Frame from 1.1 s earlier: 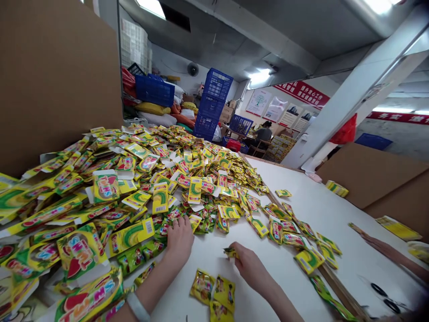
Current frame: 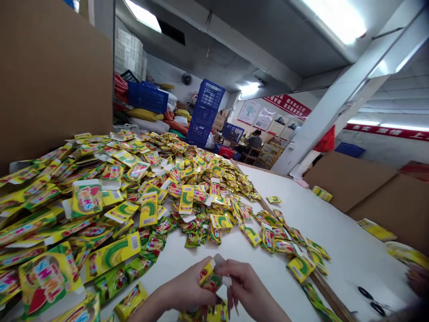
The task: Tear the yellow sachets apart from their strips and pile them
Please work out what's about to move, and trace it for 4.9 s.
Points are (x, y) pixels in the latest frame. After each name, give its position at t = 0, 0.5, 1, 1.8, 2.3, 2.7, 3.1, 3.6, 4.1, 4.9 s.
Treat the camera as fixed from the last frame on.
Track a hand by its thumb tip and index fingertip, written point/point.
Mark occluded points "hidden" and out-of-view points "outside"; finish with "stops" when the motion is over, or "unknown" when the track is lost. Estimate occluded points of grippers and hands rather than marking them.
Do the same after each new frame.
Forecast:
yellow candy box: (210, 274) (299, 235) (314, 227) (314, 227) (314, 227) (314, 227) (314, 227) hidden hidden hidden
yellow candy box: (251, 234) (251, 234) (253, 235) (207, 256) (207, 256) (207, 256) (207, 256) (210, 244) (208, 263) (209, 268)
yellow sachet: (195, 307) (195, 307) (195, 307) (195, 307) (205, 270) (208, 260) (219, 258) (217, 259) (222, 243) hidden
left hand: (214, 304)/(221, 276) (216, 277)/(217, 250) (207, 272)/(211, 249) (172, 249)/(181, 246) (203, 282)/(203, 273) (208, 283)/(210, 266) (205, 257)/(200, 254) (207, 246)/(199, 239) (222, 283)/(216, 273) (219, 301)/(222, 265)
right hand: (223, 277)/(220, 286) (300, 244)/(291, 236) (257, 236)/(253, 234) (219, 249)/(213, 241) (221, 244)/(215, 237) (223, 271)/(215, 260) (219, 259)/(217, 254) (215, 263)/(213, 258) (230, 247)/(225, 238) (226, 276)/(213, 283)

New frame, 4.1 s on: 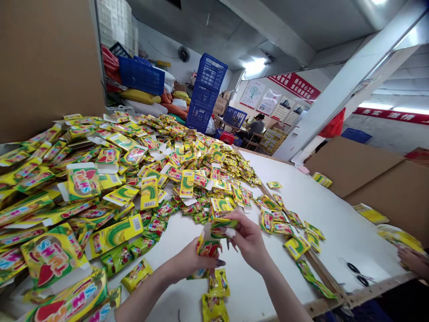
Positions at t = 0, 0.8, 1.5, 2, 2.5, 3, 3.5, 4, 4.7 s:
yellow candy box: (209, 246) (210, 249) (300, 238) hidden hidden hidden hidden hidden hidden
yellow candy box: hidden hidden hidden hidden (227, 208) (226, 208) (201, 246) (198, 255) (205, 246)
yellow sachet: (218, 282) (218, 282) (210, 254) (197, 222) (211, 228) (220, 226) (231, 222) (222, 219) hidden
left hand: (223, 263)/(217, 253) (220, 277)/(223, 245) (212, 255)/(212, 249) (197, 214)/(196, 218) (205, 222)/(206, 221) (199, 222)/(202, 215) (202, 236)/(203, 208) (218, 254)/(215, 253) (215, 267)/(219, 240)
right hand: (231, 229)/(227, 221) (228, 256)/(215, 261) (209, 226)/(206, 212) (223, 217)/(216, 221) (207, 229)/(202, 226) (213, 220)/(206, 214) (230, 227)/(224, 219) (222, 223)/(219, 216) (223, 241)/(219, 245)

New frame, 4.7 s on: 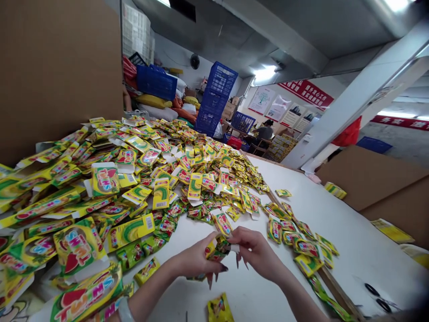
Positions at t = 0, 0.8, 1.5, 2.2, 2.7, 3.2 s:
yellow candy box: (216, 249) (319, 231) hidden hidden hidden hidden
yellow candy box: (222, 223) (222, 223) (222, 223) (222, 223) (216, 229) (210, 251)
yellow sachet: (219, 309) (226, 313) (207, 235) (231, 239) (227, 227) (234, 240)
left hand: (225, 271)/(228, 244) outside/(227, 298) (204, 224)/(210, 232) (215, 234)/(217, 227) (208, 230)/(204, 227) (223, 238)/(224, 234)
right hand: (232, 246)/(228, 250) (318, 235)/(311, 233) (216, 209)/(217, 215) (230, 241)/(228, 240) (226, 226)/(225, 226) (237, 242)/(232, 238)

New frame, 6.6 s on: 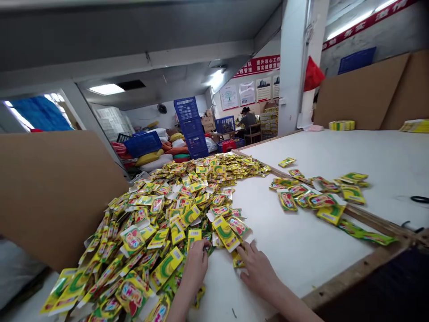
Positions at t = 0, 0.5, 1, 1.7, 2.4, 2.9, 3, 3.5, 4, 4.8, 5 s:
yellow candy box: (226, 233) (226, 233) (226, 233) (226, 233) (220, 259) (224, 286) (224, 281) (230, 278) (283, 205) stops
yellow sachet: (238, 259) (240, 253) (227, 260) (230, 273) (255, 251) (231, 288) (233, 285) hidden hidden hidden hidden
green sachet: hidden hidden hidden hidden hidden hidden hidden hidden hidden (201, 262) (209, 266)
left hand: (206, 250)/(211, 243) (210, 250)/(213, 238) (203, 247)/(203, 247) (216, 269)/(217, 262) (228, 256)/(230, 256) (243, 300)/(238, 289) (244, 304)/(239, 288) (237, 300)/(228, 264) (198, 286)/(196, 280) (201, 265)/(199, 260) (207, 267)/(207, 258)
right hand: (245, 271)/(238, 254) (248, 251)/(244, 253) (233, 254)/(235, 254) (229, 269)/(224, 260) (254, 245)/(251, 245) (242, 276)/(231, 281) (243, 277)/(230, 278) (256, 268)/(245, 270) (253, 210)/(249, 207) (211, 289)/(203, 268) (218, 267)/(214, 249)

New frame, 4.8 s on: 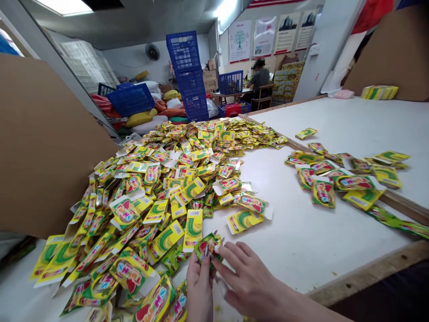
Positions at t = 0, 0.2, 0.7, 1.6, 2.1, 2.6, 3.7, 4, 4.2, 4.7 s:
yellow candy box: (252, 204) (252, 204) (252, 204) (220, 252) (239, 284) (230, 269) (248, 282) (324, 179) hidden hidden
yellow candy box: (244, 221) (244, 221) (249, 220) (217, 276) stops
green sachet: (209, 248) (220, 254) (275, 246) (249, 252) (246, 269) (263, 235) hidden hidden hidden hidden
left hand: (210, 252)/(205, 241) (218, 257)/(215, 241) (242, 236)/(239, 215) (204, 225)/(213, 217) (213, 232)/(212, 221) (234, 248)/(236, 238) (277, 302)/(250, 237) (201, 240)/(198, 226) (201, 239)/(201, 228) (207, 207)/(210, 206)
right hand: (225, 284)/(214, 258) (233, 259)/(226, 235) (285, 250)/(272, 244) (250, 252)/(244, 248) (244, 274)/(244, 272) (262, 241)/(254, 235) (272, 273)/(263, 281) (316, 185)/(309, 184) (250, 210)/(247, 209) (242, 202)/(236, 199)

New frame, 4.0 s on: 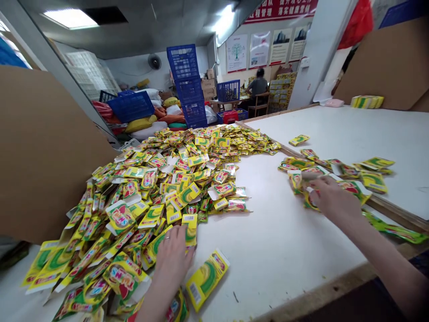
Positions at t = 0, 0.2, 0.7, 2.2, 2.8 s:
yellow candy box: (208, 279) (208, 279) (208, 279) (201, 267) (223, 273)
yellow sachet: hidden hidden (226, 203) (244, 233) (233, 253)
left hand: (194, 244)/(192, 230) (194, 242)/(195, 232) (201, 211)/(204, 211) (203, 258)/(211, 250) (245, 280)/(234, 279)
right hand: (303, 189)/(297, 188) (242, 214)/(240, 213) (234, 206)/(228, 204) (245, 230)/(245, 226) (242, 255)/(226, 263)

